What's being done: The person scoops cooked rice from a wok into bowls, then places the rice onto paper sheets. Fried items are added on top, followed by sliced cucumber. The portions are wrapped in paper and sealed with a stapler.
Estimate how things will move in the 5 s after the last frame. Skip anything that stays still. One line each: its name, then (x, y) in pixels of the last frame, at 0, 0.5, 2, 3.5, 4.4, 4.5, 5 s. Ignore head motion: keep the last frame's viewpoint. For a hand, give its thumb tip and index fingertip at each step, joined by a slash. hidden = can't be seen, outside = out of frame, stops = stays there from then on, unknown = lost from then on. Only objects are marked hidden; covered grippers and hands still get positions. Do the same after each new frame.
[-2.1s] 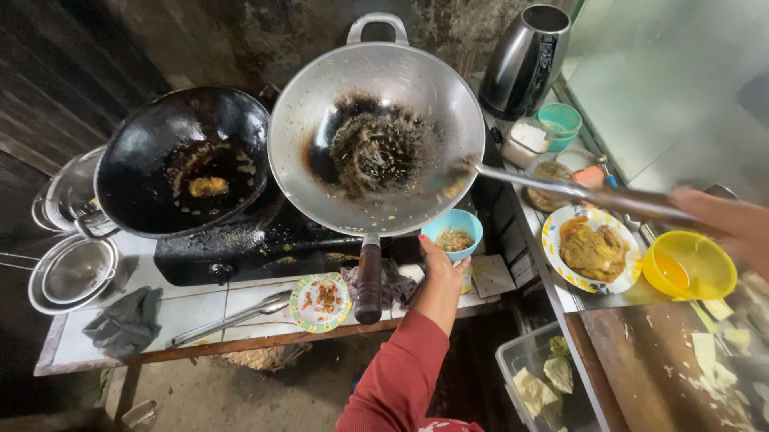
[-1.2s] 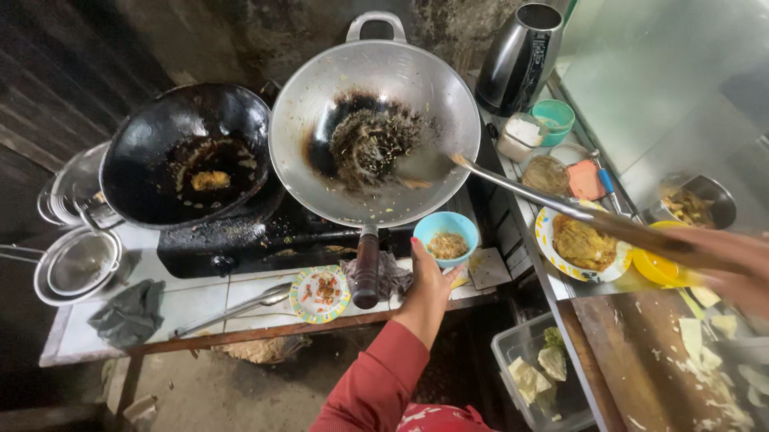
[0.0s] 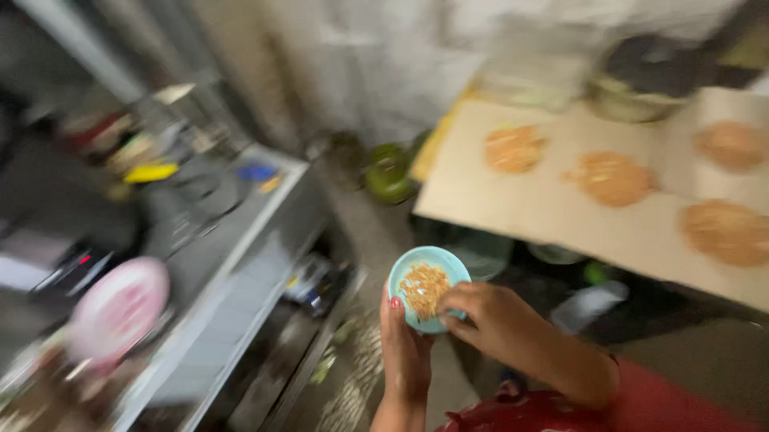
small light blue bowl: (429, 288) (632, 208) (734, 189) outside outside outside (679, 115)
left hand: (390, 301)/(405, 271) (578, 223)/(568, 205) (666, 204)/(650, 197) outside/(766, 83) (707, 137)/(672, 132) (703, 131)/(667, 127) (606, 150)/(576, 147)
right hand: (446, 324)/(444, 313) (620, 244)/(614, 216) (745, 250)/(732, 236) (755, 207)/(734, 193) (741, 265)/(734, 258) (759, 221)/(756, 223) outside

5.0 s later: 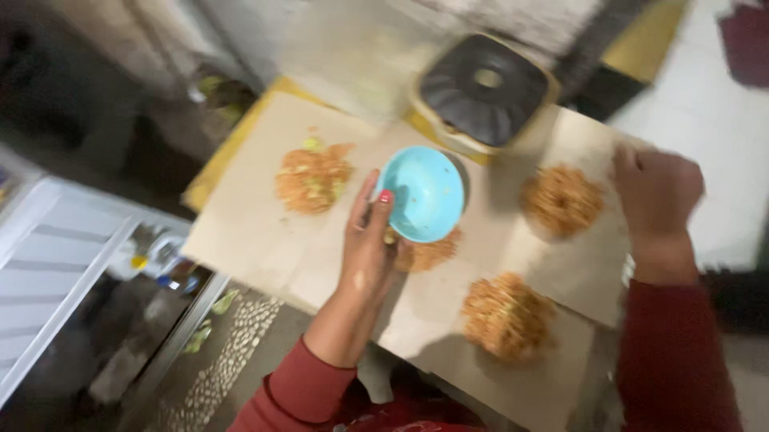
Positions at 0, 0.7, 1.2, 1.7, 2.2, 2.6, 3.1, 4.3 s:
small light blue bowl: (419, 194) outside outside outside outside outside stops
white plate with yellow leaf pattern: hidden outside outside outside outside outside outside (190, 242)
fried omelet: hidden outside outside outside outside outside outside (288, 192)
left hand: (387, 198)/(378, 177) outside outside outside outside outside (94, 422)/(86, 375) (197, 266)/(212, 234)
right hand: (622, 154)/(635, 168) (41, 247)/(35, 235) outside outside outside outside (112, 392)/(93, 382) (306, 191)/(310, 176)

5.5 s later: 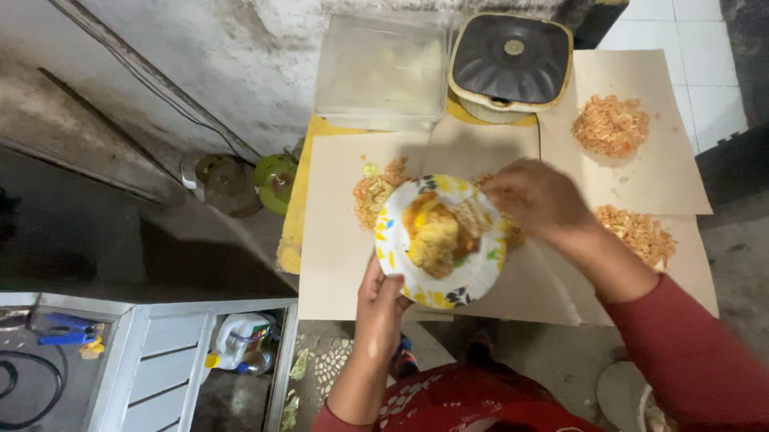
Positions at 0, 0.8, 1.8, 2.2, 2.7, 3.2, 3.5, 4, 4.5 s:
white plate with yellow leaf pattern: (441, 241) (529, 246) (546, 251) (569, 244) (558, 210) (485, 231) (473, 228) (443, 246) outside
fried omelet: (507, 222) hidden (511, 201) (511, 201) (511, 201) (511, 201) (511, 201) (511, 201) hidden
fried omelet: (427, 218) (546, 204) (700, 232) (700, 232) (700, 232) (700, 232) (700, 232) hidden hidden
fried omelet: (435, 246) (527, 235) (548, 237) (571, 229) (670, 128) (600, 130) (591, 129) (602, 127) hidden
left hand: (400, 278)/(396, 243) (471, 267)/(481, 234) (487, 271)/(496, 241) (508, 262)/(516, 231) (509, 237)/(503, 205) (457, 266)/(445, 238) (448, 268)/(434, 240) (414, 298)/(395, 265) outside
right hand: (494, 201)/(492, 191) (566, 214)/(565, 200) (568, 243)/(569, 225) (575, 237)/(577, 222) (661, 123)/(656, 104) (616, 126)/(611, 117) (609, 129)/(603, 121) (580, 94)/(575, 74) (221, 412)/(198, 381)

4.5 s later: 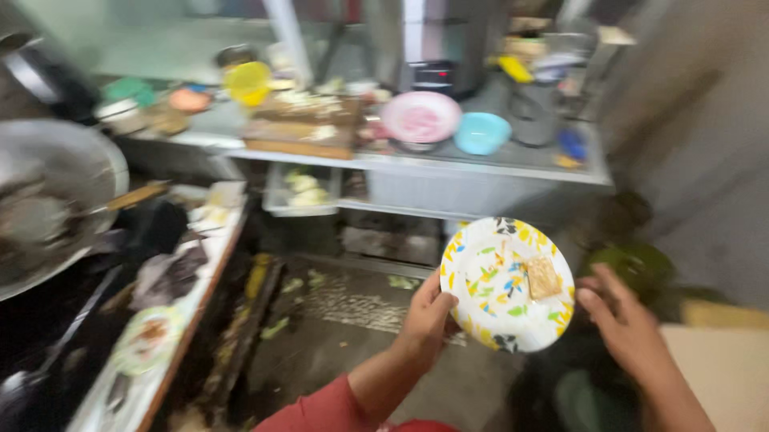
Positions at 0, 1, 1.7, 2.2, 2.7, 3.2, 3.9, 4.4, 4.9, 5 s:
white plate with yellow leaf pattern: (507, 283) (303, 121) stops
clear plastic tub of cabbage: (303, 190) (303, 190) (303, 190) (315, 202) hidden hidden hidden hidden hidden hidden
green cucumber: hidden hidden hidden hidden hidden outside outside outside (320, 232) (307, 258)
left hand: (456, 300)/(466, 259) (373, 283)/(376, 250) (405, 296)/(395, 273) (311, 215)/(308, 230) (372, 221)/(380, 227) outside outside (358, 12)/outside (298, 219)/(333, 225) (280, 253)/(318, 253)
right hand: (581, 292)/(588, 266) (411, 275)/(414, 270) (488, 335)/(482, 324) (393, 264)/(390, 261) (397, 230)/(394, 227) outside outside outside (391, 215)/(390, 215) (363, 229)/(364, 233)

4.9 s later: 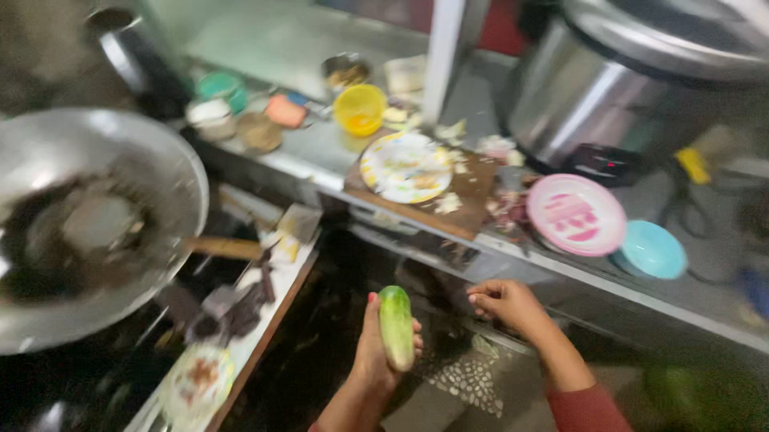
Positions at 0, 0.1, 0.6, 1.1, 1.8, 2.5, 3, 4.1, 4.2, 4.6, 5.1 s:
green cucumber: (395, 326) (371, 349) outside outside outside outside outside hidden hidden hidden hidden
small kitchen knife: (267, 278) (267, 278) (255, 277) (276, 281) outside hidden hidden hidden hidden hidden hidden
left hand: (368, 295)/(408, 309) (339, 328)/(383, 337) outside outside outside unknown
right hand: (472, 299)/(469, 294) (432, 303)/(430, 304) (271, 291)/(273, 287) (294, 297)/(294, 291) outside unknown

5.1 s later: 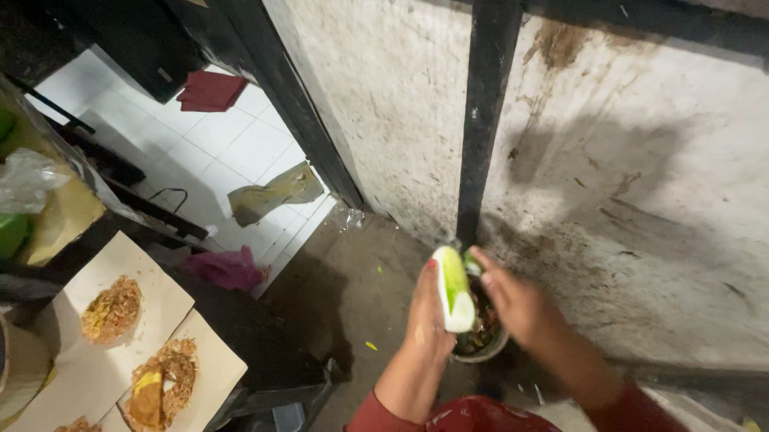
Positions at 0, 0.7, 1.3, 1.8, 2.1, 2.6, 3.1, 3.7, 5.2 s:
green cucumber: (453, 289) (449, 297) (441, 294) (443, 277) (447, 289) (449, 290) (467, 312) (449, 280) (460, 312)
small kitchen knife: (471, 258) (458, 282) (479, 262) (440, 301) (447, 294) (447, 299) (474, 259) (447, 310) (457, 277)
left hand: (426, 263)/(446, 257) (428, 272)/(453, 270) (426, 260)/(454, 269) (421, 260)/(448, 261) (421, 268)/(447, 263) (426, 263)/(450, 264) (451, 284)/(471, 281) (425, 255)/(456, 265) (441, 284)/(451, 271)
right hand: (490, 287)/(480, 258) (485, 306)/(465, 273) (499, 282)/(498, 246) (477, 324)/(466, 284) (483, 323)/(466, 290) (488, 332)/(471, 293) (494, 278)/(484, 282) (486, 343)/(468, 297) (478, 292)/(464, 269)

